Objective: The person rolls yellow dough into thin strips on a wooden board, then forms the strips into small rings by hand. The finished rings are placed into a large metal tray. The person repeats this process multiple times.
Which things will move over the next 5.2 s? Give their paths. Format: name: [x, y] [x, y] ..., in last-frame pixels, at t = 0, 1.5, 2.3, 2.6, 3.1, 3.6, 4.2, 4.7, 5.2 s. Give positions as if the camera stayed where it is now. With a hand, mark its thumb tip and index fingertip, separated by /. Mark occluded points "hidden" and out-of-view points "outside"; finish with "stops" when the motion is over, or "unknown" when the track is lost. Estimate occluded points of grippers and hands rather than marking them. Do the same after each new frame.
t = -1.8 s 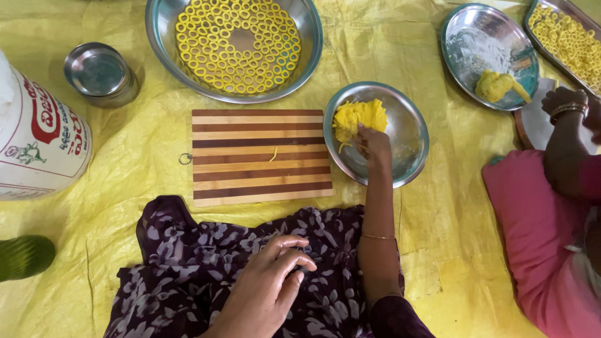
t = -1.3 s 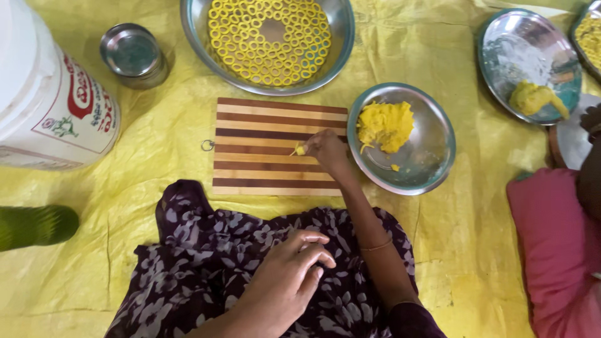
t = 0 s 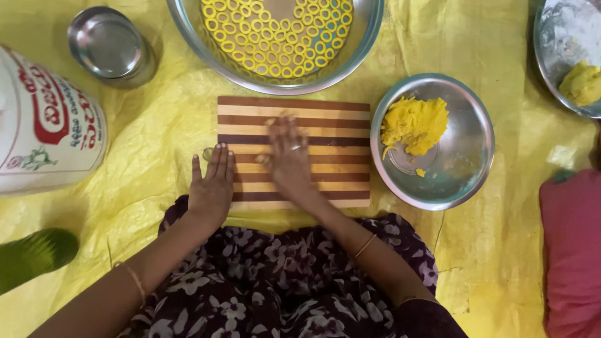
yellow dough strip: hidden hidden hidden hidden hidden [285, 149] hidden hidden [302, 155]
right hand: [262, 153]/[276, 122] [253, 162]/[257, 132] [281, 131]/[289, 105] [277, 129]/[289, 102] [275, 130]/[283, 100] [277, 129]/[287, 99] [262, 147]/[268, 115] [266, 144]/[272, 113] [321, 106]/[337, 85]

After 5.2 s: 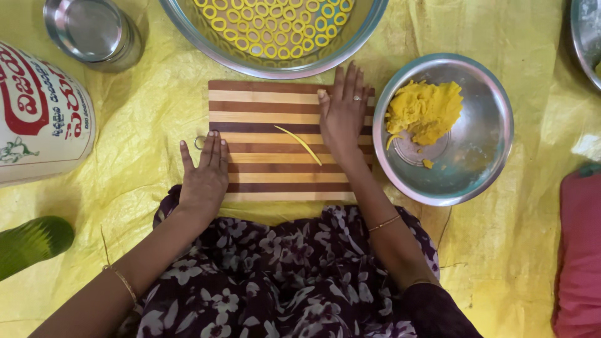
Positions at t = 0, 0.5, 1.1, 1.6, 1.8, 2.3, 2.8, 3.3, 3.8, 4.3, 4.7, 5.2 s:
yellow dough strip: [301, 143] [289, 137] [275, 130] [284, 128] [288, 128] [285, 127] [282, 127] [309, 138] [279, 126] [308, 137] [267, 132] [286, 123]
left hand: [208, 179]/[222, 141] [207, 180]/[222, 141] [209, 179]/[222, 141] [210, 180]/[223, 140] [210, 178]/[224, 140] [214, 175]/[225, 138] [213, 180]/[224, 141] [209, 180]/[225, 138] [212, 179]/[225, 137] [212, 177]/[225, 136] [213, 176]/[224, 136] [241, 155]/[240, 136]
right hand: [323, 91]/[341, 66] [258, 144]/[267, 108] [268, 109]/[291, 80] [268, 115]/[286, 82] [275, 100]/[303, 74] [266, 115]/[289, 81] [272, 108]/[295, 76] [323, 82]/[347, 58] [272, 128]/[288, 97] [316, 90]/[337, 62] [263, 138]/[272, 106] [299, 125]/[300, 115]

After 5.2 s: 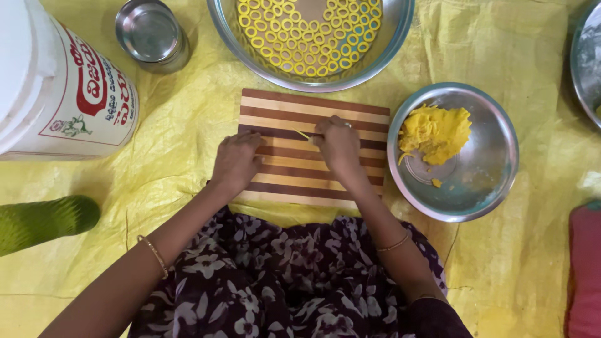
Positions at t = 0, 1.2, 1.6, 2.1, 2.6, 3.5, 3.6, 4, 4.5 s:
yellow dough strip: [305, 136] [312, 151] [312, 151] [312, 151] [312, 151] [302, 134] [301, 134] [301, 145] [311, 145]
left hand: [261, 161]/[262, 144] [268, 152]/[273, 146] [272, 152]/[277, 147] [272, 153]/[276, 147] [272, 153]/[277, 148] [280, 150]/[283, 145] [282, 151]/[286, 146] [295, 163]/[300, 149] [295, 158]/[296, 152]
right hand: [318, 139]/[320, 131] [451, 112]/[449, 113] [451, 114]/[448, 113] [420, 131]/[432, 114] [420, 123]/[472, 105] [307, 144]/[312, 134] [307, 144]/[309, 135] [306, 142]/[303, 136] [323, 143]/[322, 129]

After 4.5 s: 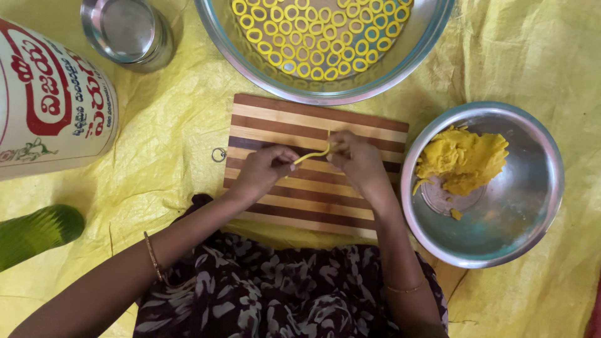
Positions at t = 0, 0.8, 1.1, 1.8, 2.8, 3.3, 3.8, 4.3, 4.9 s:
left hand: [295, 167]/[297, 160] [296, 161]/[301, 157] [298, 164]/[302, 161] [299, 150]/[299, 147] [306, 154]/[309, 143] [292, 148]/[297, 162] [291, 155]/[299, 159] [303, 177]/[307, 176] [309, 161]/[310, 154]
right hand: [327, 154]/[328, 137] [320, 153]/[320, 143] [324, 148]/[322, 136] [316, 157]/[313, 151] [317, 155]/[312, 153] [325, 157]/[319, 155] [326, 165]/[320, 159] [328, 159]/[322, 155] [324, 164]/[318, 163]

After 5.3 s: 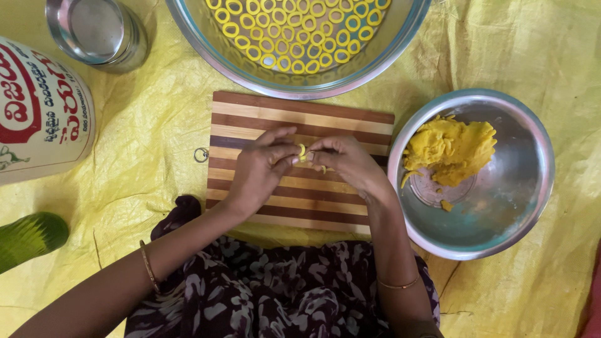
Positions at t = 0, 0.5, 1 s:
yellow dough strip: [305, 157] [305, 157] [299, 171]
left hand: [296, 158]/[301, 148] [292, 161]/[294, 153] [275, 143]/[279, 143]
right hand: [311, 158]/[306, 158] [313, 159]/[308, 157] [305, 171]/[305, 163]

